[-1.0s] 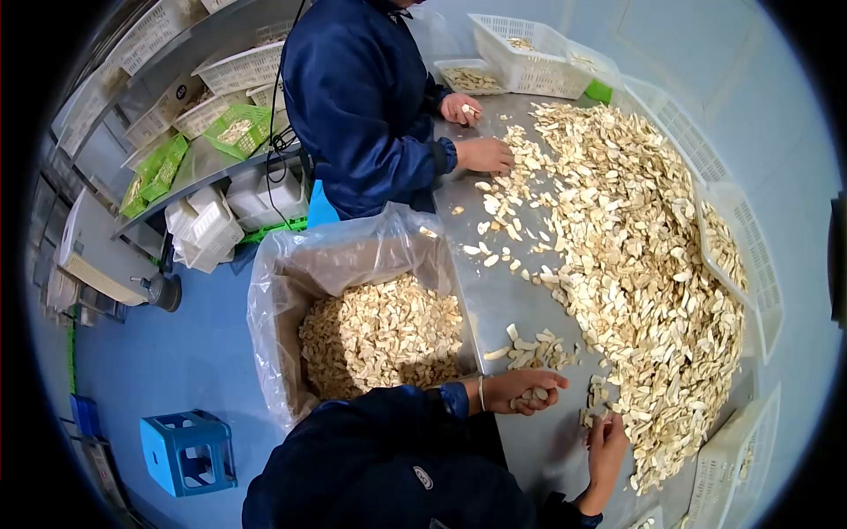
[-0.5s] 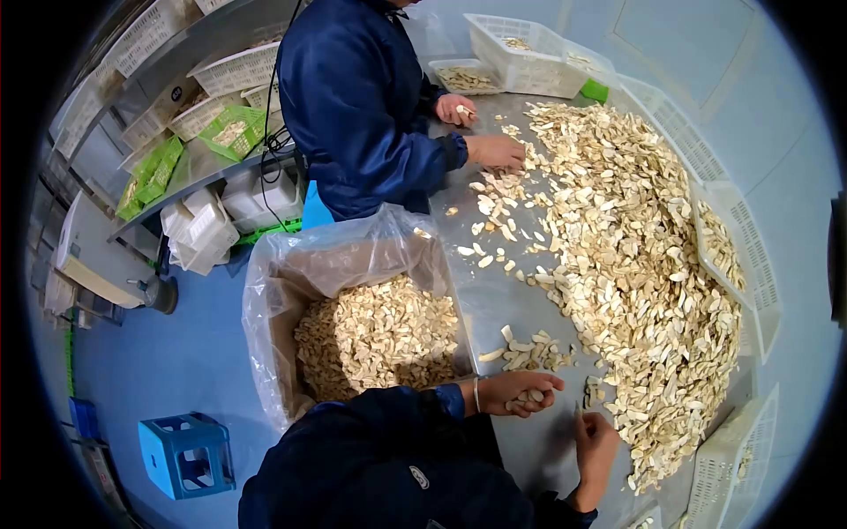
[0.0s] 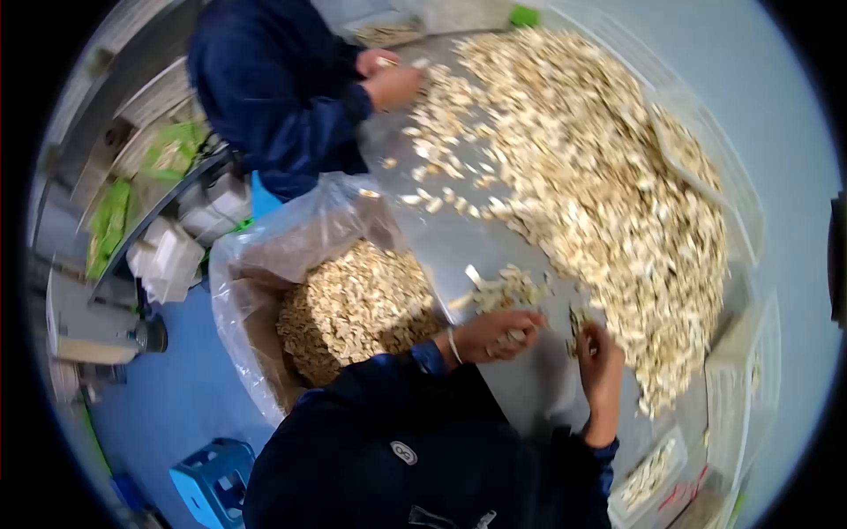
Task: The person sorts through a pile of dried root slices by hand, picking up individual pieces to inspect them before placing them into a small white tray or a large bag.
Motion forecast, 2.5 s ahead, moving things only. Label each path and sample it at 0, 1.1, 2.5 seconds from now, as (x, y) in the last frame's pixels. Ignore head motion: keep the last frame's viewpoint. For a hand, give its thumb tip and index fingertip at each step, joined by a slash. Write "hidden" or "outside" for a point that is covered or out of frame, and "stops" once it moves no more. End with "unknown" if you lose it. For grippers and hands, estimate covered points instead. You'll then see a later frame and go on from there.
handful of dried root slices: (508, 341) (529, 374) (528, 375)
pale dried root slice: hidden (600, 343) (586, 384)
left hand: (527, 322)/(540, 325) (553, 359)/(559, 368) (552, 360)/(561, 366)
right hand: (582, 337)/(585, 329) (608, 345)/(610, 336) (596, 374)/(597, 366)

